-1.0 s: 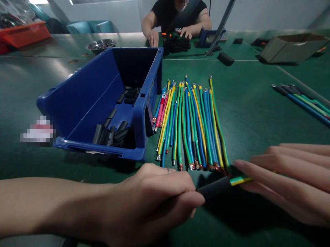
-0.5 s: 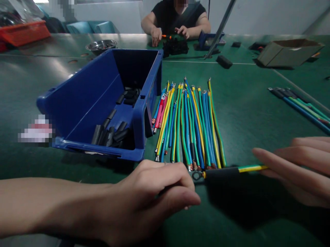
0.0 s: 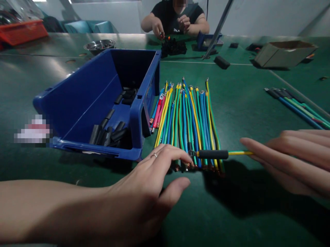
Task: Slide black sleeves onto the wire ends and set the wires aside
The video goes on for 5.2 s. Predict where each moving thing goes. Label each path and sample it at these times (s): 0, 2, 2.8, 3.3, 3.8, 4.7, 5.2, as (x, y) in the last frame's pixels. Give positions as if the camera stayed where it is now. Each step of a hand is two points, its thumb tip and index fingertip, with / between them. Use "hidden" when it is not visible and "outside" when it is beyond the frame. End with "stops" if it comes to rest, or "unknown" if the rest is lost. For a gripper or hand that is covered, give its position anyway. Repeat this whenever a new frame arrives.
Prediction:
yellow-green wire with black sleeve: (238, 153) (251, 101) (276, 101) (283, 104) (284, 105) (290, 108) (290, 108)
left hand: (180, 183)/(190, 166) (184, 192)/(197, 178) (183, 195)/(193, 181) (183, 195)/(196, 179) (182, 195)/(197, 180) (187, 192)/(194, 176) (189, 191)/(194, 176)
right hand: (259, 174)/(239, 158) (263, 110)/(261, 110) (280, 113)/(280, 115) (288, 110)/(292, 113) unknown

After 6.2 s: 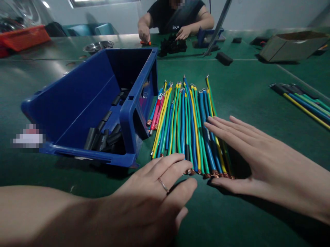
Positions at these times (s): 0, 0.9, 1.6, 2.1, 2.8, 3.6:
blue wire with ring terminal: (210, 125) (210, 125) (210, 125) (213, 126) (240, 106) (247, 83)
left hand: (188, 201)/(198, 180) (178, 193)/(194, 179) (176, 191)/(194, 180) (175, 191)/(193, 182) (177, 191)/(194, 182) (183, 202)/(192, 186)
right hand: (211, 177)/(206, 127) (217, 174)/(206, 130) (217, 170)/(202, 132) (221, 164)/(199, 135) (271, 107)/(237, 110) (231, 133)/(228, 119)

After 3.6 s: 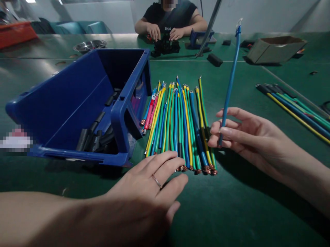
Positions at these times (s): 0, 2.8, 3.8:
blue wire with ring terminal: (230, 84) (181, 189) (219, 161)
left hand: (176, 197)/(184, 182) (180, 196)/(197, 207) (183, 204)/(187, 190)
right hand: (218, 130)/(216, 117) (204, 197)/(195, 196) (209, 166)/(219, 175)

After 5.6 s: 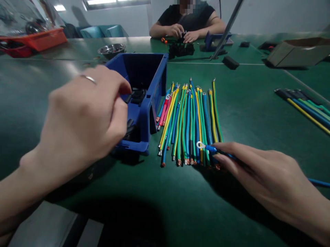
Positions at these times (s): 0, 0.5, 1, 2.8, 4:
blue wire with ring terminal: (247, 163) (246, 162) (248, 165) (268, 158) (249, 162)
black sleeve: hidden hidden hidden (194, 187) (189, 145)
left hand: (117, 107)/(118, 105) (140, 117)/(137, 133) (140, 112)/(136, 132) (199, 173)/(201, 167) (193, 146)/(202, 140)
right hand: (217, 157)/(208, 151) (222, 157)/(217, 154) (227, 159)/(216, 150) (227, 142)/(241, 163) (215, 158)/(217, 168)

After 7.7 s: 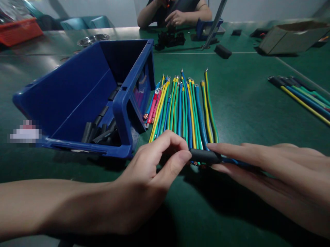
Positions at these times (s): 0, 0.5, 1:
blue wire with ring terminal: (242, 165) (240, 174) (240, 173)
black sleeve: (205, 156) (205, 165) (207, 166)
left hand: (186, 148)/(187, 159) (187, 158)/(187, 177) (191, 160)/(186, 180)

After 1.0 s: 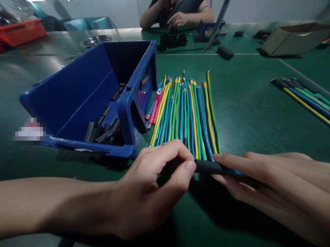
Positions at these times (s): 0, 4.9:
blue wire with ring terminal: (242, 174) (231, 162)
black sleeve: (209, 167) (204, 158)
left hand: (193, 161)/(188, 181) (181, 182)/(197, 172)

